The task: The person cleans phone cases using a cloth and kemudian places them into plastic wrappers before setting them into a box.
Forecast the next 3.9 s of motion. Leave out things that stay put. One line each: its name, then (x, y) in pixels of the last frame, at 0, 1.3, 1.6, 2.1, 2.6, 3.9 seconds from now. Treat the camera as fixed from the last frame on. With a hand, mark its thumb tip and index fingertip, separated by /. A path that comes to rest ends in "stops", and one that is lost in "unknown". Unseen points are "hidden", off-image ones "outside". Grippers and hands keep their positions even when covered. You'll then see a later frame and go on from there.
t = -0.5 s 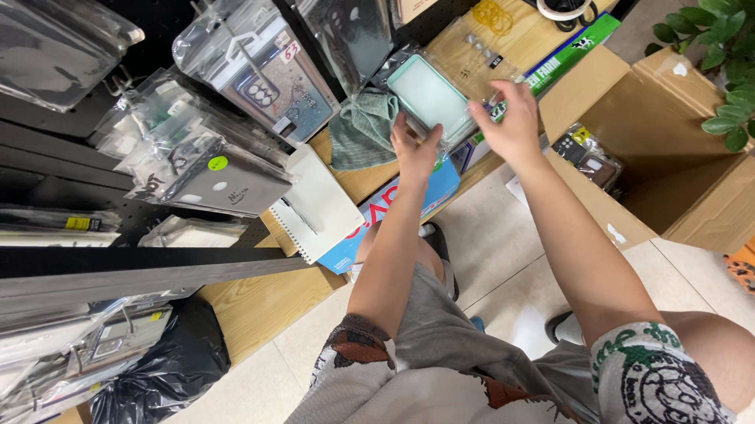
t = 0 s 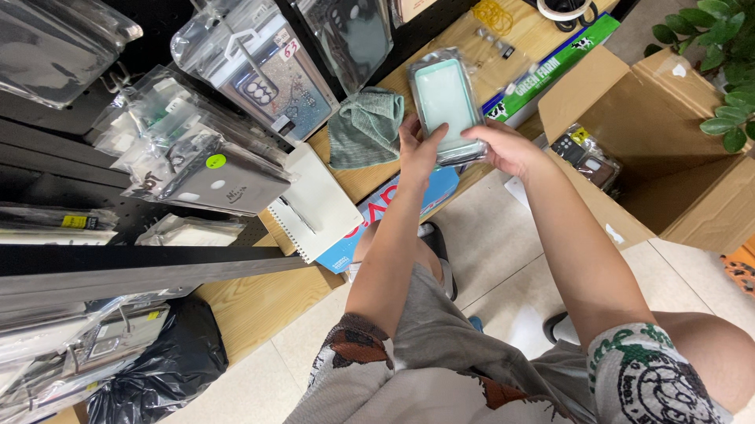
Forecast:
stack of plastic-wrapped phone cases: (446, 104) (438, 98) (455, 103) (521, 208) (531, 310) outside
left hand: (451, 125)/(413, 113) (443, 116)/(400, 79) (456, 123)/(424, 84) (568, 250)/(485, 168) (553, 338)/(541, 268) unknown
right hand: (461, 134)/(464, 127) (433, 130)/(428, 104) (445, 135)/(475, 90) (498, 269)/(556, 207) (572, 374)/(576, 328) (612, 415)/(586, 351)

